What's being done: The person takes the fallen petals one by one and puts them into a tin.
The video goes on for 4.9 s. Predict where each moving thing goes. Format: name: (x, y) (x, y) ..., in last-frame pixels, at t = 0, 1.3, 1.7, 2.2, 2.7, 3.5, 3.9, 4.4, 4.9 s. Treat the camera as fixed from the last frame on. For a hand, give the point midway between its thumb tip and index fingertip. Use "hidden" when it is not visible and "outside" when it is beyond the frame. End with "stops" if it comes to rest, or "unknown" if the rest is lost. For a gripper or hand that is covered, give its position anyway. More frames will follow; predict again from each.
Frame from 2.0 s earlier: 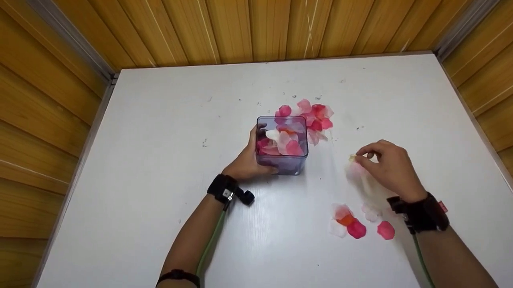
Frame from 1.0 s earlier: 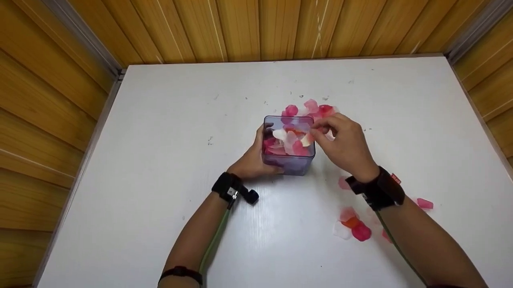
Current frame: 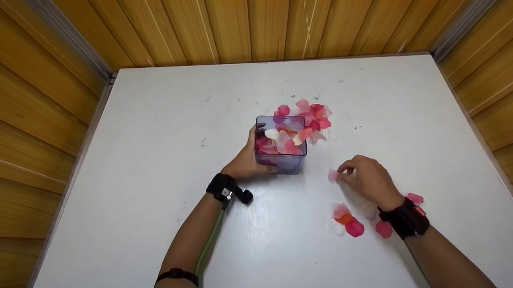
light pink petal: (333, 175) (285, 143) (285, 143) (285, 143) hidden hidden hidden hidden hidden
bright pink petal: (415, 198) hidden (410, 193) (361, 148) (282, 144) stops
very pale pink petal: (337, 209) (337, 209) (337, 209) (337, 209) (337, 209) (338, 208) (330, 205) (326, 180) (301, 148)
orange petal: (344, 218) (344, 218) (344, 218) (344, 218) (344, 218) (344, 218) (340, 213) (337, 185) (340, 190)
right hand: (341, 177) (399, 188) (407, 199) (363, 148) (289, 139) (341, 209) (338, 208) (336, 181) (309, 151)

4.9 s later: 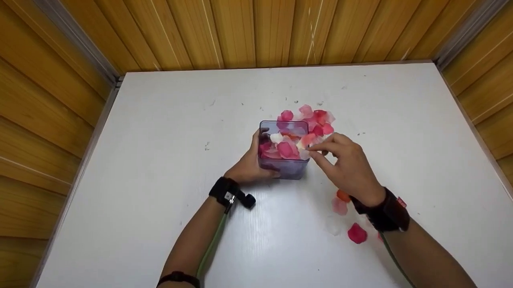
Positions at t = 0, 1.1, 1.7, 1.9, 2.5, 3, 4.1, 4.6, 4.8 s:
very pale pink petal: (304, 154) (269, 151) stops
orange petal: (343, 196) (344, 195) (330, 163) (309, 146) (288, 145) stops
soft pink petal: (340, 206) (340, 206) (333, 173) (313, 159) hidden hidden hidden hidden hidden
translucent whitish petal: hidden hidden hidden hidden hidden (385, 196) (296, 133) stops
right hand: (313, 157) (351, 197) (337, 168) (318, 150) (324, 150) (390, 200) (306, 139) (381, 181) (394, 208)

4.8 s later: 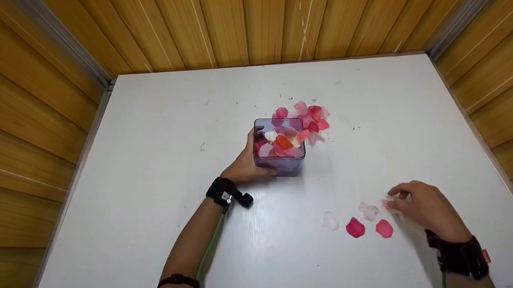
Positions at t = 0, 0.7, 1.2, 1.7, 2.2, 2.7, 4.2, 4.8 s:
pale blush petal: (390, 206) (409, 209) (379, 168) (290, 127) (289, 129) (289, 129) hidden hidden
pinkish white petal: (369, 210) (369, 210) (369, 210) (369, 210) (369, 210) (368, 211) (282, 134) (287, 134)
right hand: (391, 201) (412, 206) (384, 172) (299, 130) (345, 163) (377, 208) (291, 137) (328, 159)

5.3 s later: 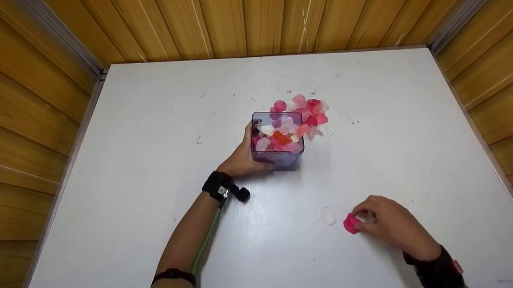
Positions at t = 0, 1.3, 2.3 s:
magenta petal: (352, 223) (314, 155) (293, 138)
right hand: (358, 222) (317, 153) unknown

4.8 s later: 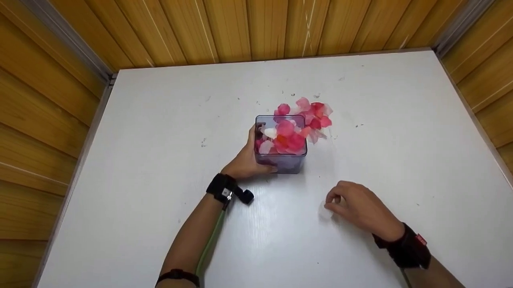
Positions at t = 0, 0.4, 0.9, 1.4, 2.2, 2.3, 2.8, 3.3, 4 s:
white petal: (326, 211) (295, 149) (265, 134) stops
peach and cream petal: hidden hidden hidden (327, 124) (311, 123) (298, 129) (279, 142) stops
right hand: (330, 207) (302, 148) (275, 121) (333, 127) (319, 128) (306, 133) (304, 126) (320, 129) (315, 135)

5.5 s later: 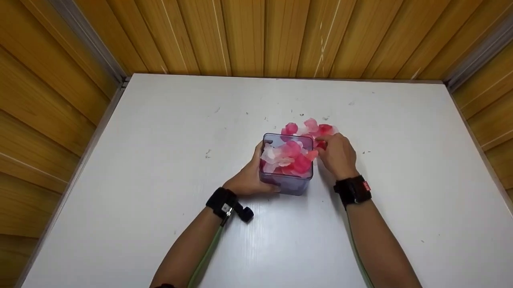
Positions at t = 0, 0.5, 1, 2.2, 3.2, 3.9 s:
crimson petal: (321, 145) (320, 144) (319, 146) (289, 149) stops
pale pink and white petal: (334, 131) (334, 131) (334, 131) (334, 131) (339, 129) (306, 148)
right hand: (322, 147) (324, 151) (332, 148) (305, 148) (350, 135) (311, 154)

